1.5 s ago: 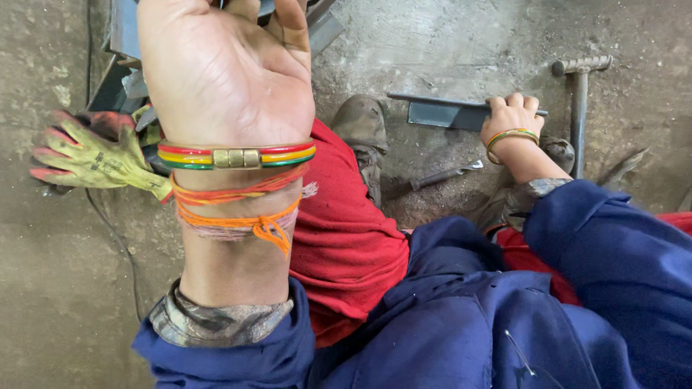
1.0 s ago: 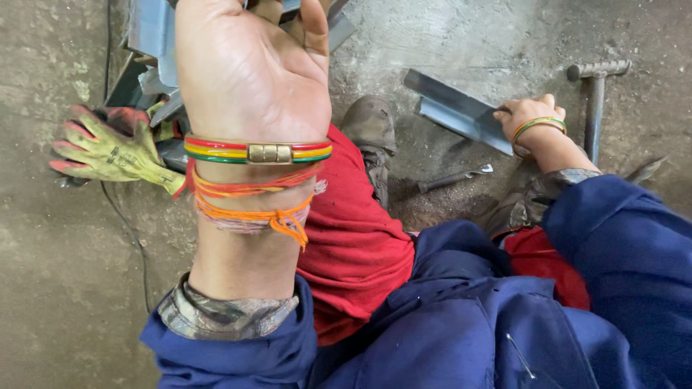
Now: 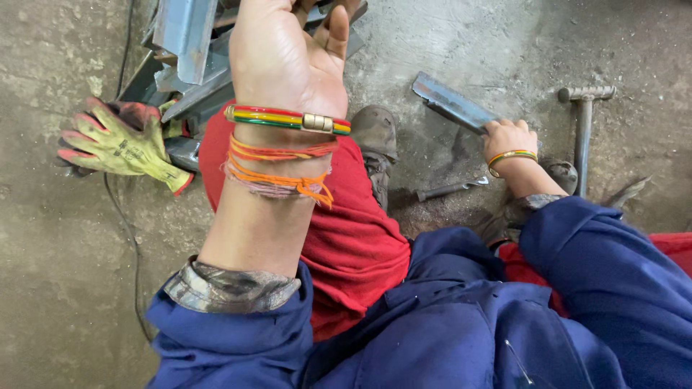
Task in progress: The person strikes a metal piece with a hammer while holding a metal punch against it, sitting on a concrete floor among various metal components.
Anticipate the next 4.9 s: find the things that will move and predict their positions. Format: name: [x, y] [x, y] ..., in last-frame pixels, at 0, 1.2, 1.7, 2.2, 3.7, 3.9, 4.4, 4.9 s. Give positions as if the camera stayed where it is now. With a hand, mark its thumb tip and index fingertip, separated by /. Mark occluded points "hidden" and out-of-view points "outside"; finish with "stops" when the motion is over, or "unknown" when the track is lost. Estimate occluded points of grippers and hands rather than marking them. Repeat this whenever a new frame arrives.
notched steel angle piece: [465, 109] [489, 128] [489, 128] [486, 140] [493, 102] stops
flat steel chisel: hidden outside hidden hidden [688, 150] [598, 156] [545, 137] [572, 115]
left hand: outside [558, 221]/[543, 185] [466, 149]/[440, 162] [463, 139]/[451, 147] [464, 102]/[469, 96] [467, 108]/[472, 100] [465, 110]/[469, 104] [462, 111]/[467, 104]
right hand: [483, 139]/[488, 130] outside/[663, 193] [627, 204]/[606, 203] [627, 203]/[607, 197] [655, 179]/[658, 163] [589, 171]/[591, 160] [532, 150]/[540, 156] [545, 141]/[542, 155]

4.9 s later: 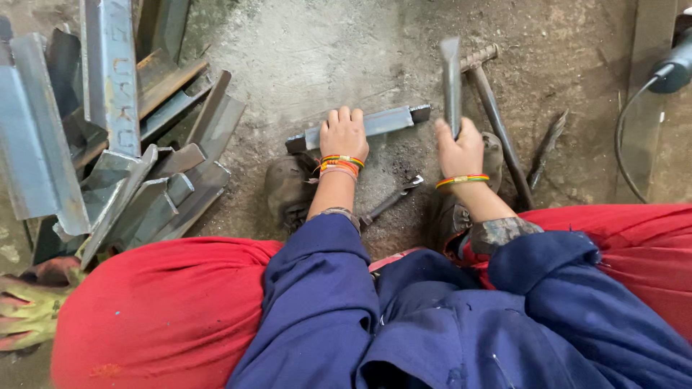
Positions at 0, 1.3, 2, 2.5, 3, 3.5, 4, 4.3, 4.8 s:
flat steel chisel: [452, 92] [468, 109] [485, 100] [442, 126] [448, 136] [453, 135] [465, 113] [440, 139] [447, 152]
left hand: [356, 128]/[357, 119] [357, 137]/[358, 127] [355, 141]/[358, 126] [354, 144]/[360, 126] [355, 145]/[361, 128] stops
right hand: [439, 126]/[445, 137] [449, 133]/[457, 142] [440, 143]/[445, 146] [428, 155]/[432, 159] [425, 164]/[429, 167] [428, 157]/[434, 163] [436, 149]/[442, 152] [422, 164]/[425, 169] [423, 173]/[427, 177]

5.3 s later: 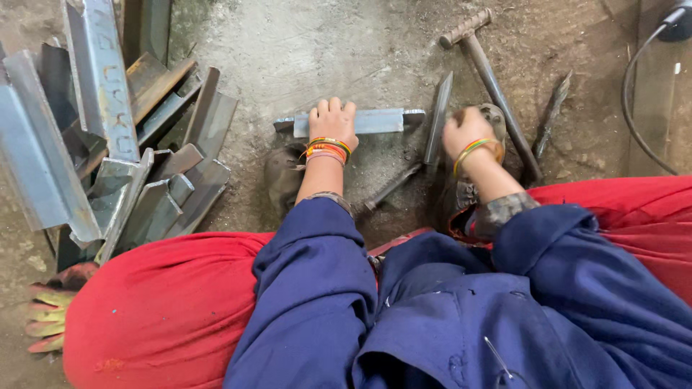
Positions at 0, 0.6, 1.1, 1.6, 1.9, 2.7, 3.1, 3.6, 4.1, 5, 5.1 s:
notched steel angle piece: [349, 122] [344, 114] [373, 58] [360, 48] [365, 57] [376, 62] [381, 57] [385, 60] [397, 57] [391, 50] [391, 54]
metal hammer with pipe handle: [496, 94] [489, 82] [560, 10] [610, 14] [456, 78] [461, 94] [500, 58] [486, 57] outside [577, 34] [601, 35]
left hand: [345, 131]/[348, 113] [358, 120]/[354, 98] [365, 82]/[348, 58] [372, 76]/[340, 54] [385, 72]/[347, 59] [390, 85]/[353, 64] [393, 79]/[355, 61] [395, 84]/[360, 61] stops
right hand: [452, 122]/[464, 116] [491, 90]/[501, 97] [536, 35]/[545, 38] [576, 44]/[601, 10] [458, 80]/[462, 70] [468, 80]/[489, 75] [498, 56]/[533, 49] [493, 46]/[506, 74] [562, 0]/[575, 31] [574, 7]/[559, 58] [573, 28]/[563, 66]

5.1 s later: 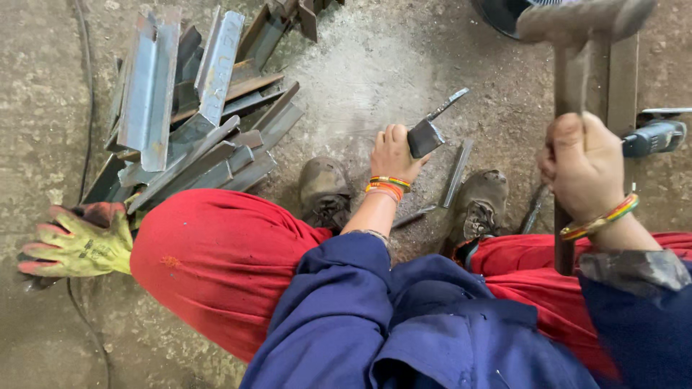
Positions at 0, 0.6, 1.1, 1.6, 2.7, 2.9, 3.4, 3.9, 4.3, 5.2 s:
notched steel angle piece: [425, 135] [408, 127] [397, 130] [397, 130] [389, 162] [389, 165] [386, 164] [387, 167] [386, 170] [388, 164]
metal hammer with pipe handle: [569, 124] [479, 146] [460, 151] [518, 173] [475, 165] [468, 171] [473, 175] [471, 175] [450, 184] [489, 189]
left hand: [425, 154]/[404, 132] [410, 147]/[389, 133] [404, 147]/[382, 139] [396, 123]/[384, 116] [395, 172]/[389, 145] [395, 174]/[388, 147] [397, 173]/[390, 146] [397, 174]/[391, 147] [390, 165]/[392, 152] [387, 162]/[386, 162]
right hand: [553, 122]/[546, 149] [489, 137]/[483, 158] [462, 146]/[456, 169] [527, 154]/[506, 176] [468, 155]/[469, 170] [463, 150]/[465, 170] [469, 159]/[470, 179] [475, 157]/[468, 174] [444, 172]/[451, 189] [479, 174]/[481, 181]

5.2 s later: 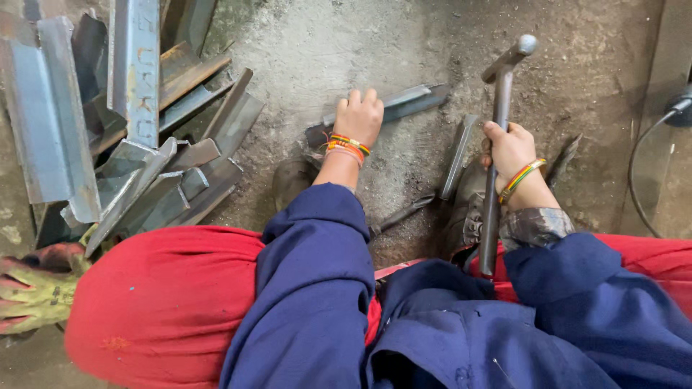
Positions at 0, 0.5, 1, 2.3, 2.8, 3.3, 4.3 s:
metal hammer with pipe handle: [498, 140] [462, 141] [452, 147] [485, 119] [489, 114] [498, 112] [504, 106]
left hand: [376, 111]/[375, 110] [376, 115]/[376, 108] [377, 119]/[378, 101] [384, 131]/[374, 99] stops
right hand: [488, 123]/[490, 131] [450, 141]/[462, 143] [446, 147]/[460, 154] [473, 114]/[475, 127] [471, 110]/[477, 121] [481, 109]/[486, 118] [497, 101]/[491, 114]

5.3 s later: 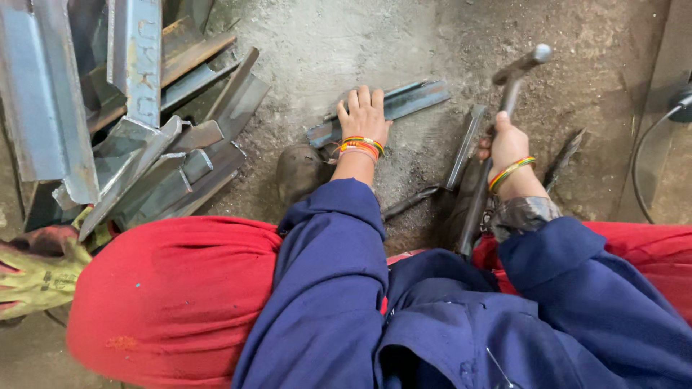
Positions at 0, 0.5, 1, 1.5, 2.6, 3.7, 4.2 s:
notched steel angle piece: [378, 112] [381, 102] [366, 92] [370, 102] [376, 96] stops
metal hammer with pipe handle: [495, 140] [493, 151] [489, 157] [486, 151] [481, 109] [484, 118] [513, 114]
short drill bit with shiny tip: [409, 202] [409, 202] [409, 202] [409, 202] [409, 202] [398, 182] [385, 172]
left hand: [389, 124]/[378, 93] [389, 131]/[378, 72] [373, 107]/[367, 72] [368, 112]/[369, 113] [408, 131]/[403, 105] [384, 174]/[376, 166] [367, 168]/[362, 166]
right hand: [501, 116]/[492, 130] [487, 141]/[485, 146] [479, 147]/[480, 152] [478, 144]/[480, 147] [477, 106]/[470, 110] [493, 110]/[485, 111] [527, 100]/[511, 108]

